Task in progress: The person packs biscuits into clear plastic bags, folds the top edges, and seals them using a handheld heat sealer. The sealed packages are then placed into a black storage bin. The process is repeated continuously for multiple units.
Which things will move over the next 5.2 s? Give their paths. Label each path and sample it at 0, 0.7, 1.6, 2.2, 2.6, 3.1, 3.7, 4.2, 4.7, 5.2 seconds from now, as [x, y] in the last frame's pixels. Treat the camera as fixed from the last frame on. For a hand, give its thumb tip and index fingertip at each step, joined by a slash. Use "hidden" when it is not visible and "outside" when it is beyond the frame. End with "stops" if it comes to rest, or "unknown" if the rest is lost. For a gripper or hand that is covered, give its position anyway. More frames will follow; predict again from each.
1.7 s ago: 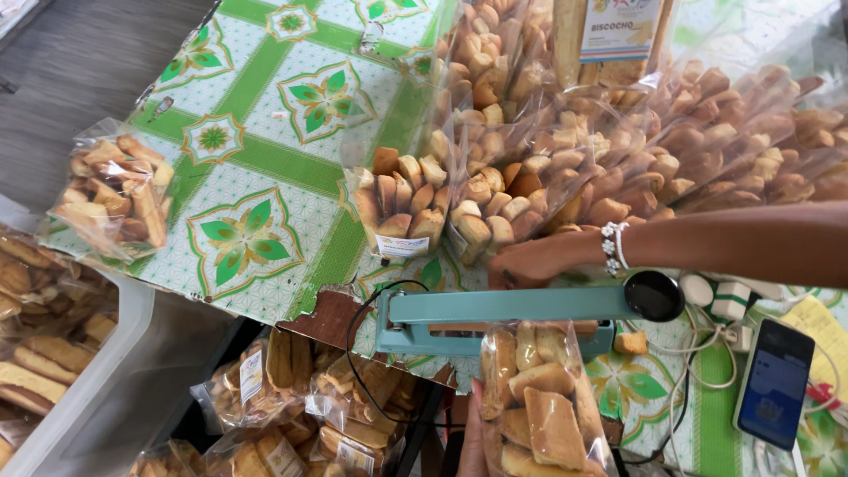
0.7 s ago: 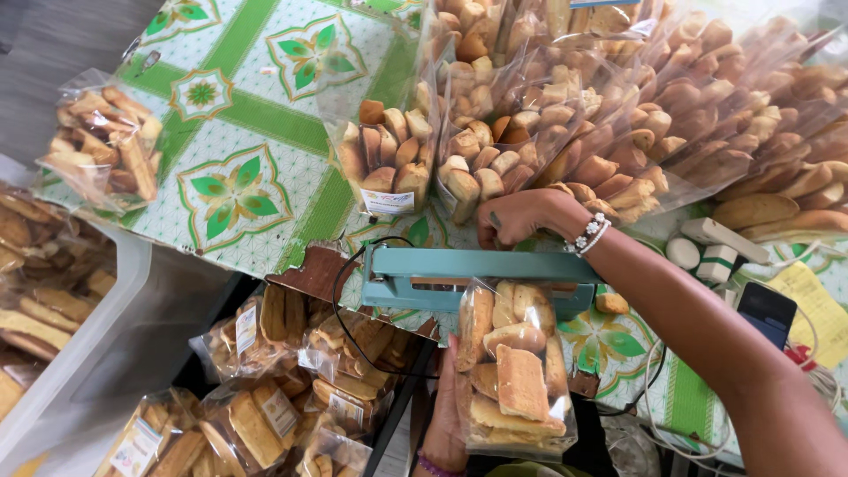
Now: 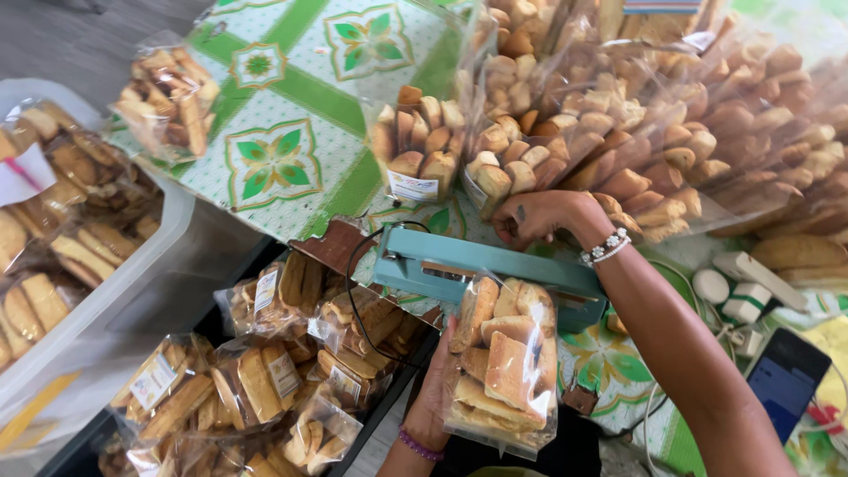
clear bag of biscuit pieces: [504, 360] [495, 349] [490, 349] [490, 349] [490, 350] [484, 345] [506, 434] [570, 398] [555, 368] [554, 370]
left hand: [448, 318]/[490, 314] [449, 315]/[495, 306] [446, 315]/[492, 308] [446, 314]/[491, 308] [447, 316]/[494, 308] [438, 324]/[464, 321] [453, 441]/[518, 353] [586, 397]/[592, 380] [559, 385]/[528, 366] [559, 450]/[556, 362]
right hand: [517, 257]/[514, 243] [511, 241]/[494, 245] [499, 246]/[492, 243] [499, 248]/[491, 242] [499, 246]/[492, 243] [519, 219]/[512, 215] [549, 407]/[550, 392] [594, 386]/[592, 381] [588, 376]/[643, 381] [615, 444]/[590, 357]

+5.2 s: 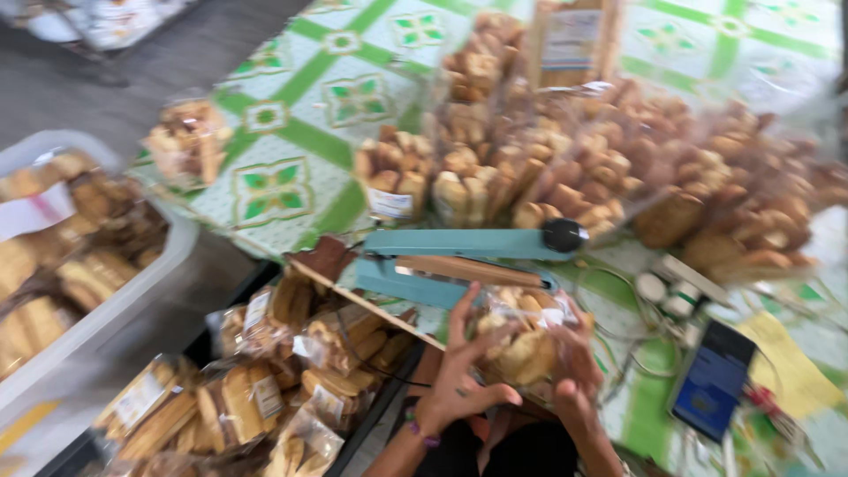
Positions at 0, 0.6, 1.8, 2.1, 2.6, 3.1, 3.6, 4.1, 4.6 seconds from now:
clear bag of biscuit pieces: [521, 342] [310, 264] [270, 144] stops
labelled bag of long Biscocho biscuits: [572, 42] [572, 42] [567, 41] [588, 89] [631, 324] [605, 353] [627, 367] [617, 366] [604, 340]
left hand: [524, 403]/[518, 325] [299, 292]/[234, 259] [419, 213]/[414, 174] [489, 196]/[422, 90] [579, 372]/[554, 247] [558, 301]/[576, 296] [600, 309]/[608, 305] [610, 309]/[625, 302] [571, 282]/[568, 271]
right hand: [568, 386]/[549, 324] [312, 309]/[345, 248] [568, 63]/[628, 10] [605, 130]/[655, 49] [646, 387]/[700, 281] [662, 326]/[639, 306] [670, 337]/[672, 332] [666, 330]/[672, 322] [651, 317]/[654, 308]

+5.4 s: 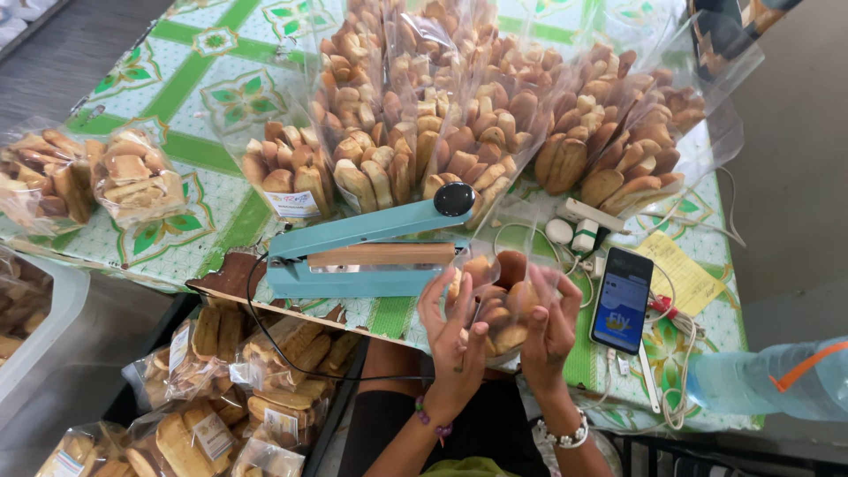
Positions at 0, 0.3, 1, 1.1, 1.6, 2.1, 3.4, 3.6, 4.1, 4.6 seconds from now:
labelled bag of long Biscocho biscuits: [497, 305] [494, 314] [490, 318] [492, 319] [489, 318] [489, 325] [515, 323] [508, 322] [501, 324] [501, 327]
left hand: [485, 320]/[467, 276] [476, 319]/[464, 285] [473, 309]/[474, 301] [470, 309]/[469, 303] [464, 289]/[461, 282] [468, 289]/[447, 259] [526, 309]/[521, 294] [517, 302]/[515, 294] [496, 307]/[487, 255] [492, 299]/[488, 251]
right hand: [540, 304]/[537, 269] [531, 307]/[534, 290] [521, 301]/[515, 291] [525, 304]/[520, 293] [532, 288]/[535, 281] [531, 293]/[563, 273] [548, 308]/[530, 300] [548, 308]/[556, 298] [542, 306]/[520, 268] [523, 308]/[522, 293]

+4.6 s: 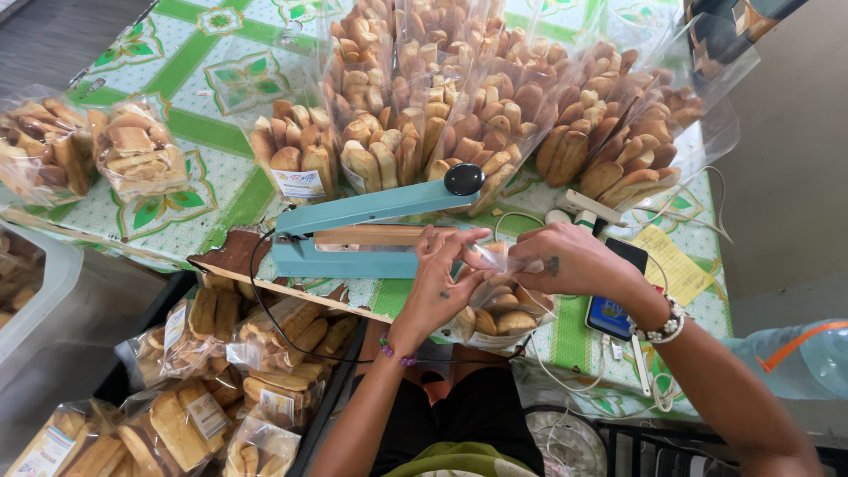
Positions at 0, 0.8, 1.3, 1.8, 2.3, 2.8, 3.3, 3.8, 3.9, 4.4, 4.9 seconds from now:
labelled bag of long Biscocho biscuits: [501, 302] [486, 339] [418, 308] [418, 306] [417, 304] [419, 303] [411, 297] [412, 308] [413, 310] stops
teal heat sealer: [371, 233] [371, 233] [371, 233] [371, 233] [371, 233] [371, 233] [371, 233] [381, 234] [381, 235] [386, 237] [390, 238]
left hand: [492, 274]/[489, 226] [432, 319]/[469, 314] [357, 295]/[403, 288] [357, 295]/[407, 289] [355, 292]/[406, 287] [355, 291]/[403, 284] [350, 289]/[398, 283] [349, 295]/[401, 294] [350, 293]/[399, 294] [358, 286]/[396, 285] [359, 289]/[399, 293]
right hand: [522, 283]/[521, 269] [478, 263]/[475, 262] [425, 210]/[420, 209] [408, 236]/[400, 218] [411, 238]/[386, 194] [437, 213]/[426, 180] [447, 215]/[428, 196] [436, 192]/[421, 178] [443, 194]/[418, 183] [463, 212]/[425, 200] [470, 209]/[436, 208]

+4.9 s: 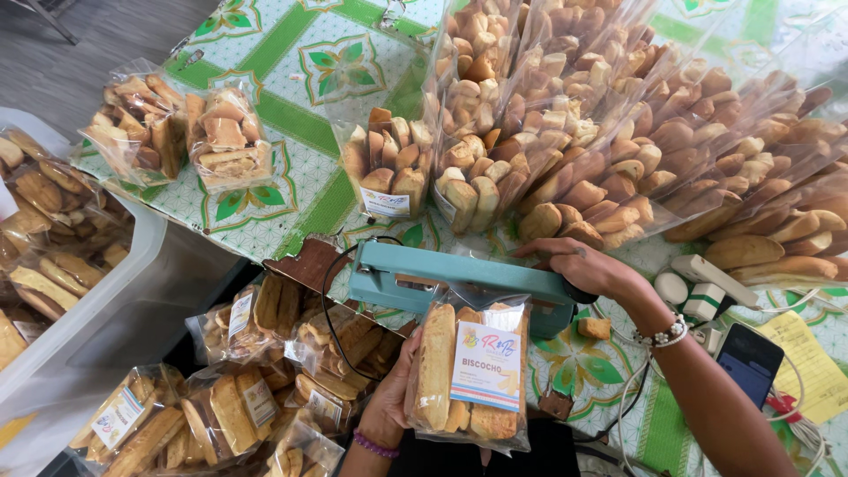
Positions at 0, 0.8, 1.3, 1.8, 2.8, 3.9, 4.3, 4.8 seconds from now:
labelled bag of long Biscocho biscuits: [472, 368] [471, 368] [471, 368] [470, 369] [466, 382] [541, 406] [542, 399] [502, 444]
teal heat sealer: [458, 282] [459, 282] [460, 283] [459, 284] [465, 317] stops
left hand: [415, 330]/[454, 335] [416, 329]/[453, 331] [415, 329]/[453, 331] [414, 331]/[451, 333] [420, 354]/[448, 350] [540, 386]/[527, 373] [519, 394]/[480, 373] [470, 465]/[479, 424]
right hand: [555, 270]/[515, 257] [557, 265]/[523, 259] [558, 266]/[523, 262] [557, 266]/[522, 263] [546, 222]/[529, 211] [560, 375]/[588, 371] [578, 403]/[634, 387] [561, 457]/[519, 415]

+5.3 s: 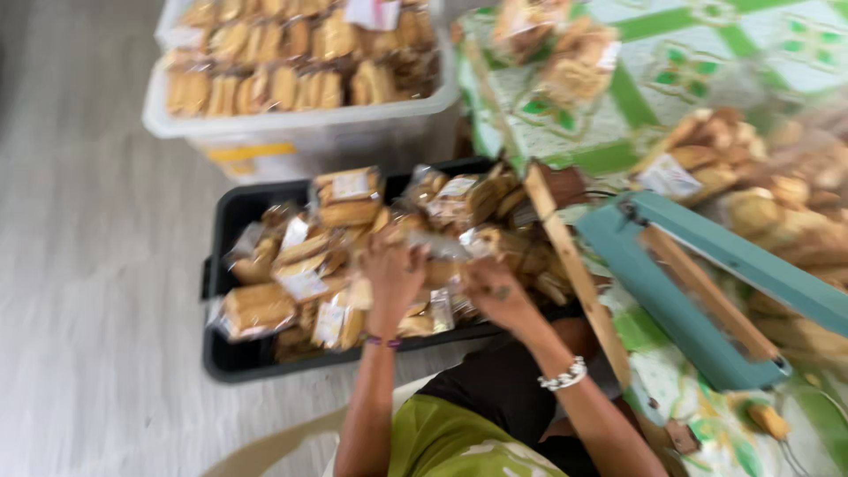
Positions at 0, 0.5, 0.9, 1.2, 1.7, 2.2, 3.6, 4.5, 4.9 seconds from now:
labelled bag of small biscuit sticks: [696, 156] [696, 156] [717, 116] outside [720, 368] [696, 363] [701, 339] [693, 345] [683, 346]
left hand: [427, 245]/[413, 250] [649, 184]/[653, 136] [759, 51]/[745, 55] outside [672, 411]/[698, 287] [717, 307]/[731, 299] [706, 321]/[725, 302] [701, 317]/[710, 311] [690, 308]/[682, 305]
right hand: [456, 290]/[462, 284] [711, 266]/[723, 241] [737, 276]/[768, 236] [816, 294]/outside [682, 397]/[798, 395] [798, 372]/[784, 350] [746, 354]/[749, 325] [750, 354]/[741, 338] [743, 352]/[746, 357]

